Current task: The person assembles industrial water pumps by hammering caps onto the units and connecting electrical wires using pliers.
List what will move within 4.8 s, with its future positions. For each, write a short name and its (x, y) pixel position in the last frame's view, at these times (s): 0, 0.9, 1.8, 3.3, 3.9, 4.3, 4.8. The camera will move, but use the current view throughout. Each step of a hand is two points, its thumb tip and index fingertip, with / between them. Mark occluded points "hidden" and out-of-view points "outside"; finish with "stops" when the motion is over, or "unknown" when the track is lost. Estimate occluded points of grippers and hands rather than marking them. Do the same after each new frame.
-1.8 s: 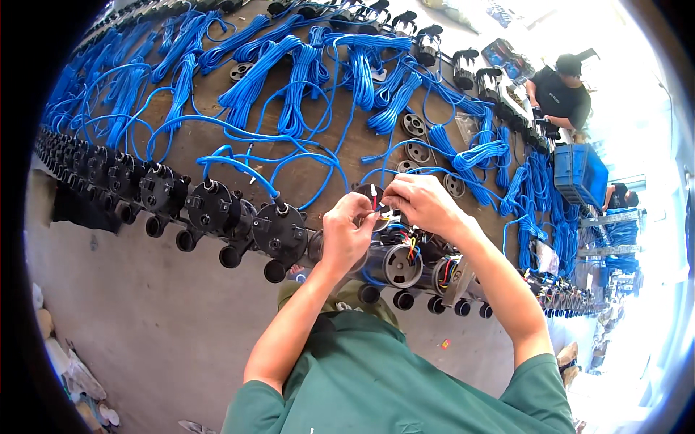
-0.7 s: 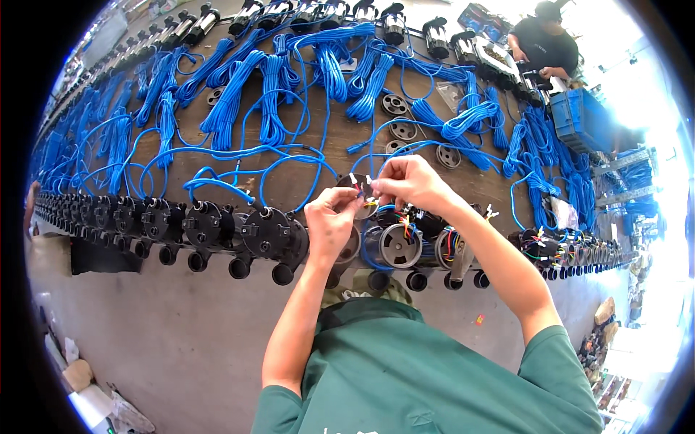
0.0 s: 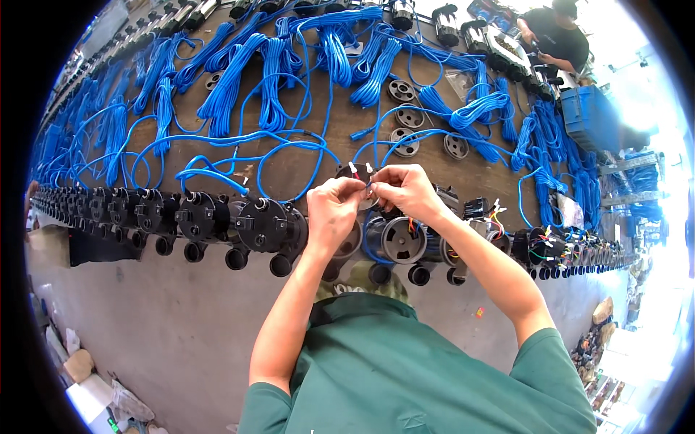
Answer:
left hand: (365, 190)/(364, 187) (371, 196)/(375, 188) (368, 197)/(372, 188) (361, 189)/(345, 187) (365, 191)/(352, 192) (366, 192)/(358, 187) (368, 189)/(366, 183)
right hand: (373, 187)/(370, 185) (395, 197)/(385, 187) (390, 199)/(389, 199) (391, 165)/(386, 161) (380, 179)/(375, 164) (368, 175)/(372, 168) (386, 161)/(382, 164)

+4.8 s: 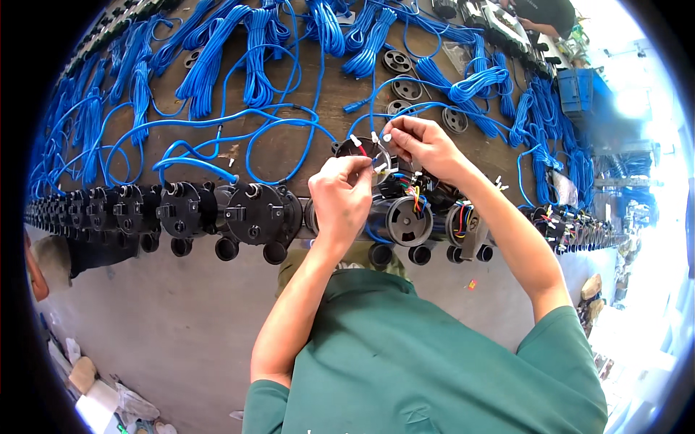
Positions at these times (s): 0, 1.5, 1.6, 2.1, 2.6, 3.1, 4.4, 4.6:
bundle of colored pump wires with white caps: (374, 158) (370, 157) (370, 155) (363, 158) (357, 160) stops
left hand: (369, 167)/(366, 160) (365, 166)/(363, 160) (365, 165)/(363, 159) (360, 168)/(359, 162) (354, 169)/(338, 165) (350, 170)/(344, 162) (354, 164)/(355, 175) (339, 162)/(341, 170)
right hand: (388, 136)/(384, 140) (373, 150)/(381, 157) (377, 155)/(380, 151) (362, 151)/(371, 158) (395, 136)/(403, 136) (361, 170)/(357, 163) (474, 255)/(495, 222) (476, 246)/(489, 224)

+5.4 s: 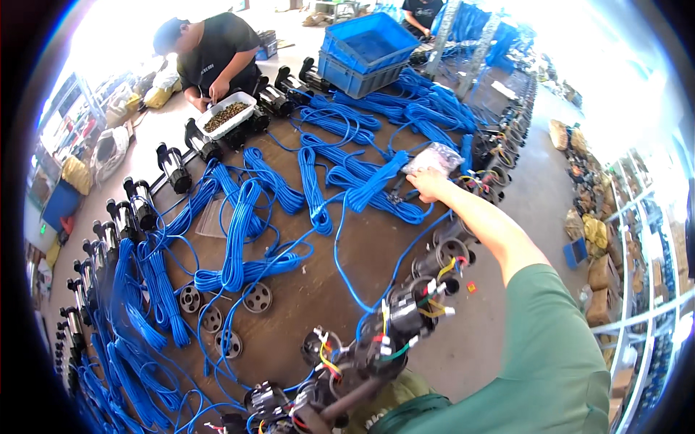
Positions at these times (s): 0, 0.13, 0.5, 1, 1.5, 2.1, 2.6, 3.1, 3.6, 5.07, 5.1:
bundle of colored pump wires with white caps: (223, 433) (223, 433) outside outside outside outside outside outside outside outside outside
dark green-handled crimping pliers: (400, 195) (400, 195) (389, 194) (212, 328) outside outside outside outside outside outside outside
left hand: (220, 340)/(229, 339) (259, 291)/(262, 291) outside outside outside outside outside outside outside outside outside
right hand: (421, 199)/(407, 179) (405, 203)/(381, 178) (413, 195)/(398, 173) (295, 233)/(280, 209) outside/(220, 429) outside/(227, 433) (233, 426)/(225, 420) outside/(213, 418) outside/(219, 423) outside/(235, 433) outside

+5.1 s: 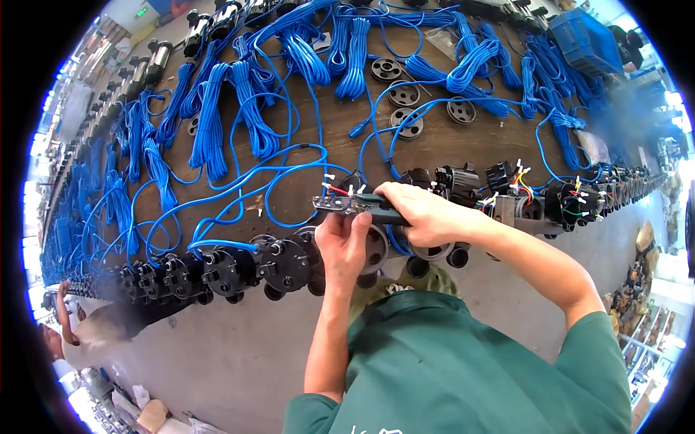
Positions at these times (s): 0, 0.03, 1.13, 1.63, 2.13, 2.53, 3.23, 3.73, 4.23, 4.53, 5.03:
bundle of colored pump wires with white caps: (343, 190) (341, 191) (341, 190) (347, 203) (346, 201) (343, 200) (348, 200) (343, 200) (346, 202) (346, 204) (342, 199)
dark green-handled crimping pliers: (356, 205) (354, 206) (352, 201) (357, 194) (366, 158) (377, 128) (375, 139) (375, 139) (375, 139) (375, 139) (387, 137)
left hand: (366, 209)/(360, 211) (364, 211)/(359, 214) (365, 212)/(353, 227) (375, 213)/(359, 229) (364, 202)/(345, 235) (360, 202)/(343, 233) (379, 226)/(370, 240) (368, 230)/(368, 232) (377, 232)/(374, 225) (376, 240)/(375, 237) (358, 219)/(354, 212)
right hand: (399, 223)/(380, 195) (396, 226)/(374, 195) (391, 231)/(357, 191) (392, 224)/(365, 187) (386, 211)/(370, 161) (401, 170)/(401, 123) (390, 221)/(387, 212) (387, 202)/(389, 182) (387, 220)/(389, 211) (388, 163)/(394, 158) (401, 160)/(395, 121)

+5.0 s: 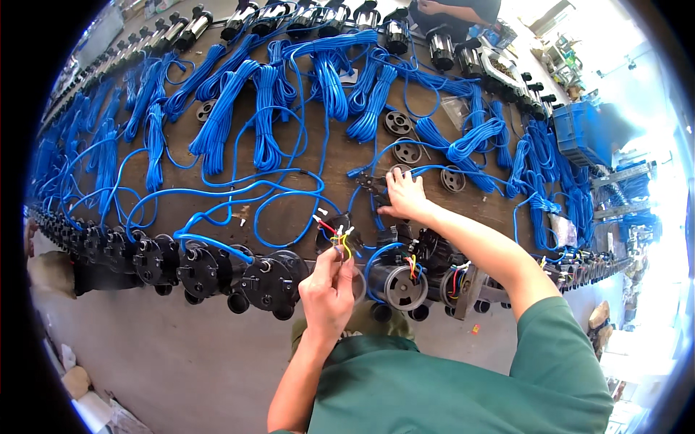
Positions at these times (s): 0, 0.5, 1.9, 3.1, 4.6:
dark green-handled crimping pliers: (380, 187) (392, 183) (333, 260) (336, 253) (419, 179)
left hand: (348, 258)/(345, 250) (343, 245)/(347, 236) (336, 265)/(339, 265) (355, 262)/(343, 272) (328, 248)/(338, 253)
right hand: (387, 211)/(392, 174) (400, 208)/(394, 185) (379, 272)/(363, 240) (360, 276)/(348, 250) (339, 248)/(334, 240)

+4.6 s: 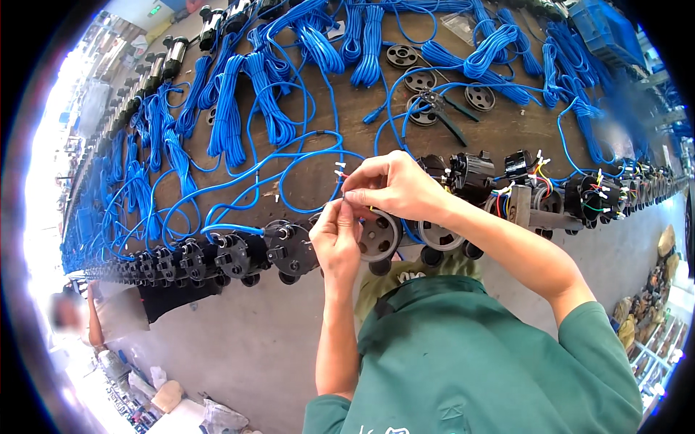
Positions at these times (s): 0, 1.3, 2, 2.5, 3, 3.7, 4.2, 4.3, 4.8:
bundle of colored pump wires with white caps: (346, 184) (359, 190) (374, 176) (386, 181) (384, 173) (379, 174) (381, 179) (378, 184) (384, 183)
left hand: (345, 201)/(359, 203) (348, 210)/(357, 207) (367, 180)/(369, 168) (377, 175)/(378, 168) (385, 183)/(381, 172) (378, 187)/(377, 178) (381, 189)/(378, 183) (375, 189)/(375, 181) (349, 188)/(346, 182)
right hand: (352, 198)/(348, 191) (382, 137)/(386, 134) (375, 178)/(370, 173) (387, 170)/(382, 161) (396, 177)/(393, 172) (395, 182)/(395, 178) (399, 185)/(394, 178) (391, 189)/(391, 177) (402, 164)/(405, 172)

